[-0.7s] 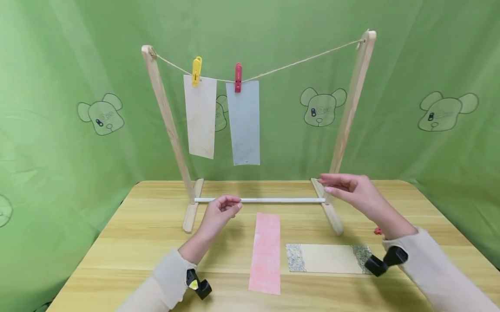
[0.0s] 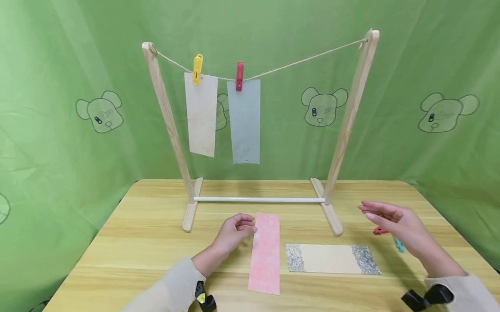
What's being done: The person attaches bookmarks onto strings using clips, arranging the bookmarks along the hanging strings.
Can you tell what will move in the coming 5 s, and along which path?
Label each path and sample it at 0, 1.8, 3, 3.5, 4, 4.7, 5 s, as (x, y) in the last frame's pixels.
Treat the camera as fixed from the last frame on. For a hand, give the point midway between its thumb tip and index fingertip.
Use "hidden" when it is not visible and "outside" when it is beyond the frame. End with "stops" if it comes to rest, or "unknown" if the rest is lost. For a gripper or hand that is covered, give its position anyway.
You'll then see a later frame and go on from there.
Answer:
pink bookmark: (266, 252) (266, 251) (259, 250) (260, 251) (257, 248) (260, 231) (263, 223)
light blue clothespin: (399, 244) hidden (402, 244) (399, 238) (384, 226) (362, 207) (346, 194)
left hand: (267, 224) (272, 233) (267, 233) (269, 235) (268, 229) (268, 214) (268, 207)

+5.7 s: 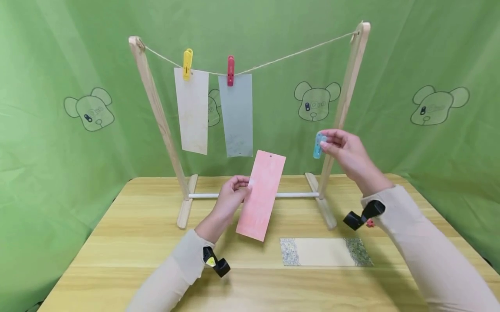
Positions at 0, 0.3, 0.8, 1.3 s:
pink bookmark: (261, 196) (263, 184) (263, 171) (264, 158)
light blue clothespin: (319, 146) (312, 129) (297, 104) (288, 84)
left hand: (264, 184) (265, 173) (264, 162) (263, 151)
right hand: (330, 140) (323, 123) (308, 98) (300, 79)

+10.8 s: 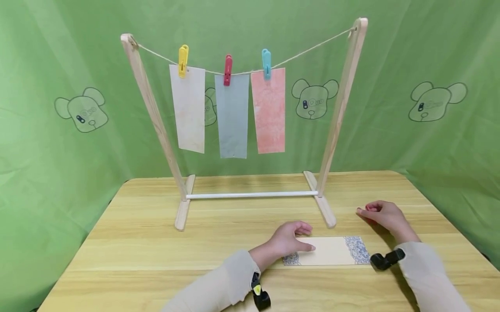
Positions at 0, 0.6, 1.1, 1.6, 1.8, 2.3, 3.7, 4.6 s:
cream bookmark with patterned ends: (326, 250) (324, 253) (320, 256) (315, 253) (313, 250) (304, 226) (286, 157) (294, 128)
red clothespin: (371, 209) (372, 209) (372, 207) (369, 211) (365, 206) (350, 190) (314, 113) (313, 65)
left hand: (325, 238) (324, 250) (320, 250) (316, 240) (313, 236) (301, 216) (282, 162) (291, 138)
right hand: (374, 209) (373, 210) (376, 208) (374, 200) (370, 196) (360, 183) (325, 106) (324, 57)

